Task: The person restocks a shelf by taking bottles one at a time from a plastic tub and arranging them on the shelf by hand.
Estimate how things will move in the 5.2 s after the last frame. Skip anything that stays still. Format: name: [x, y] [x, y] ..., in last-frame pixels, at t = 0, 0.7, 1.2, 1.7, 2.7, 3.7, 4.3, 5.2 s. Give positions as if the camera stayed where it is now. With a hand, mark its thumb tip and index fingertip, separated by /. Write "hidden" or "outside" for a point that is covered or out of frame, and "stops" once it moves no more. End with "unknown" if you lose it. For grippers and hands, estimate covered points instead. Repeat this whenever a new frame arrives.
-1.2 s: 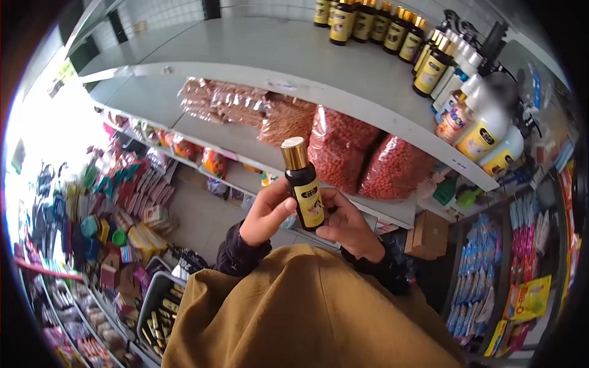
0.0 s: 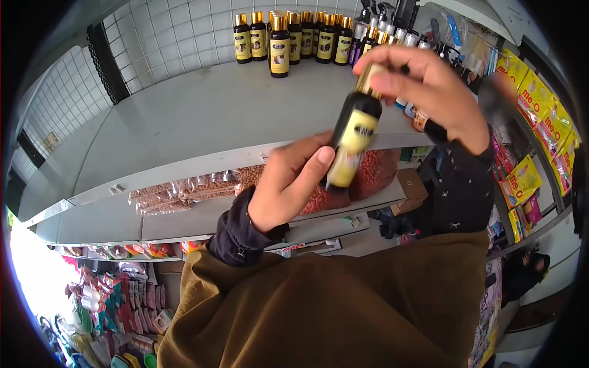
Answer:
dark bottle with yellow label and gold cap: [354, 133] [346, 39] [350, 48] stops
left hand: [327, 155]/[340, 153] [282, 139]/[281, 118] [280, 141]/[279, 123] [279, 145]/[278, 137] [278, 147]/[276, 143] [268, 182]/[265, 169] [268, 330]/[260, 326] outside
right hand: [374, 81]/[356, 71] [345, 8]/[349, 10] [354, 24]/[357, 23] [356, 24]/[360, 23] [358, 32]/[356, 20] [349, 91]/[348, 74] [288, 266]/[279, 263] outside

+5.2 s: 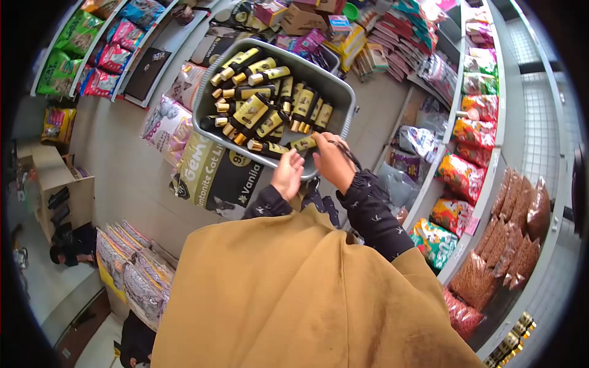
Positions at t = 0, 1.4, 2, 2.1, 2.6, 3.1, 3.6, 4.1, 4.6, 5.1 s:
dark bottle with yellow label and gold cap: hidden [460, 263] outside outside outside outside outside outside outside outside
left hand: [289, 150]/[296, 149] [452, 264]/[457, 252] outside outside outside outside outside outside outside outside
right hand: [320, 149]/[317, 136] [444, 273]/[463, 253] outside outside outside unknown

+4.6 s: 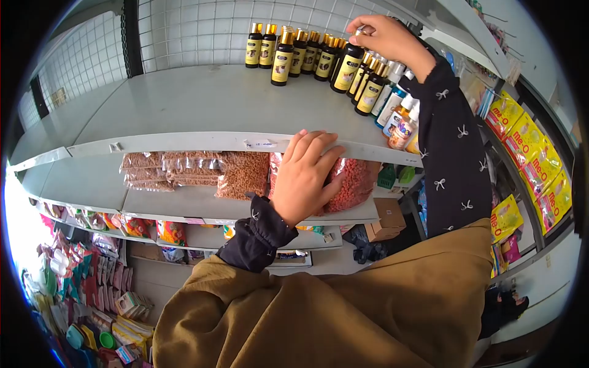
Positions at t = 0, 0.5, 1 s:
right hand: [351, 38]/[350, 31] [343, 53]/[345, 47] [349, 57]/[349, 50]

